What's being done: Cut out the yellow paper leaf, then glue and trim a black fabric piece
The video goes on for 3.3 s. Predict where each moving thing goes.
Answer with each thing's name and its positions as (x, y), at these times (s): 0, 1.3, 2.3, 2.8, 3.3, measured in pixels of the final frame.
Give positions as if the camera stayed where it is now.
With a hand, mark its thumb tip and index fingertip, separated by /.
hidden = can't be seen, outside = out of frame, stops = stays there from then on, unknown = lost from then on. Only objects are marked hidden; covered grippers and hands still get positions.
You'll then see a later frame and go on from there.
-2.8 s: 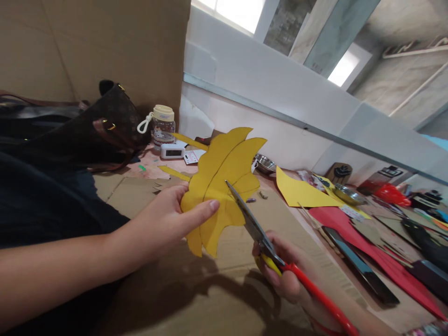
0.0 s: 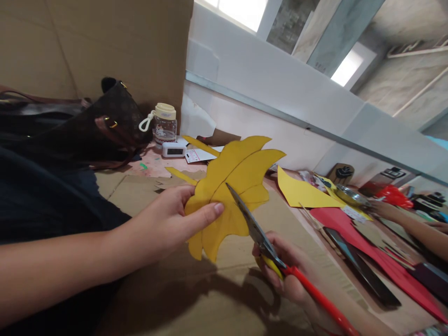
yellow paper leaf: (227, 190) (230, 190) (229, 190) (219, 165) (228, 212)
scissors with red and yellow handles: (270, 255) (270, 254) (271, 255) (279, 254) (293, 216)
left hand: (238, 214)/(226, 211) (236, 212)/(225, 204) (240, 212)/(225, 205) (221, 173)/(212, 173) (231, 226)/(223, 221)
right hand: (286, 293)/(254, 263) (287, 291)/(255, 262) (281, 293)/(255, 264) (283, 275)/(266, 266) (279, 220)/(272, 206)

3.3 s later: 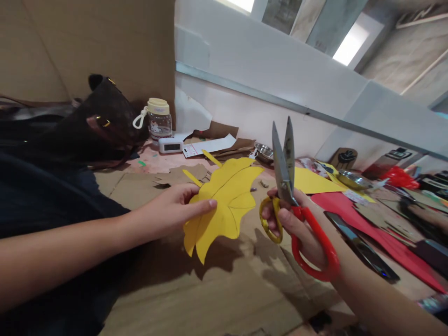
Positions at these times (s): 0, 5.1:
yellow paper leaf: (224, 201) (232, 147)
scissors with red and yellow handles: (288, 201) (270, 232)
left hand: (227, 214)/(220, 209) (247, 163)/(233, 172)
right hand: (274, 205)/(268, 193) (285, 247)/(249, 236)

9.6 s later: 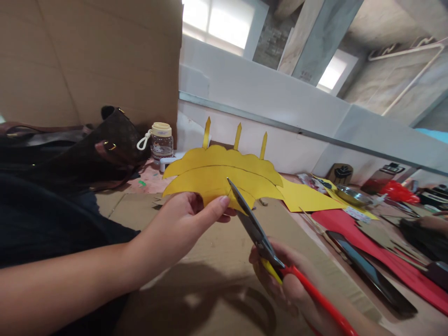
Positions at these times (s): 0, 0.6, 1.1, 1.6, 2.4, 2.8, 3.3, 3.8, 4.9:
yellow paper leaf: (223, 175) (226, 181) (226, 181) (229, 182) (227, 185) (226, 186) (224, 189) (226, 189) (228, 190)
left hand: (235, 197)/(237, 215) (237, 202)/(236, 223) (240, 202)/(240, 220) (238, 201)/(239, 218) (240, 205)/(242, 214) (241, 206)/(244, 214) (241, 209)/(241, 213) stops

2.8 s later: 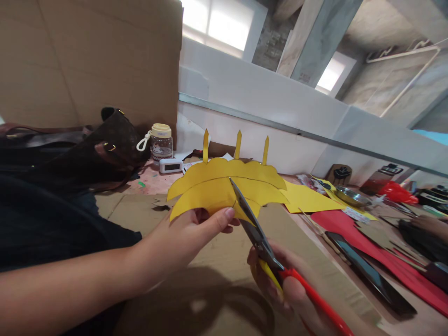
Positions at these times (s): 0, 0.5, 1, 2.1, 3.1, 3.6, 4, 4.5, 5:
yellow paper leaf: (225, 187) (224, 190) (225, 190) (227, 191) (196, 170) (226, 194) (245, 250) (224, 249) (225, 244)
scissors with red and yellow handles: (270, 259) (269, 258) (270, 259) (270, 259) (267, 240) (256, 248) (256, 248) (256, 248) (269, 229)
left hand: (240, 207)/(244, 215) (240, 210)/(240, 214) (238, 212)/(241, 215) (237, 212)/(240, 219) (224, 187)/(220, 181) (234, 210)/(232, 204) (222, 196)/(226, 208) (222, 244)/(220, 245) (221, 241)/(211, 247)
right hand: (284, 277)/(248, 268) (281, 279)/(248, 266) (288, 280)/(248, 268) (286, 279)/(248, 267) (262, 254)/(252, 234) (235, 207)/(228, 195) (247, 228)/(242, 226) (236, 220)/(231, 221) (252, 221)/(245, 218)

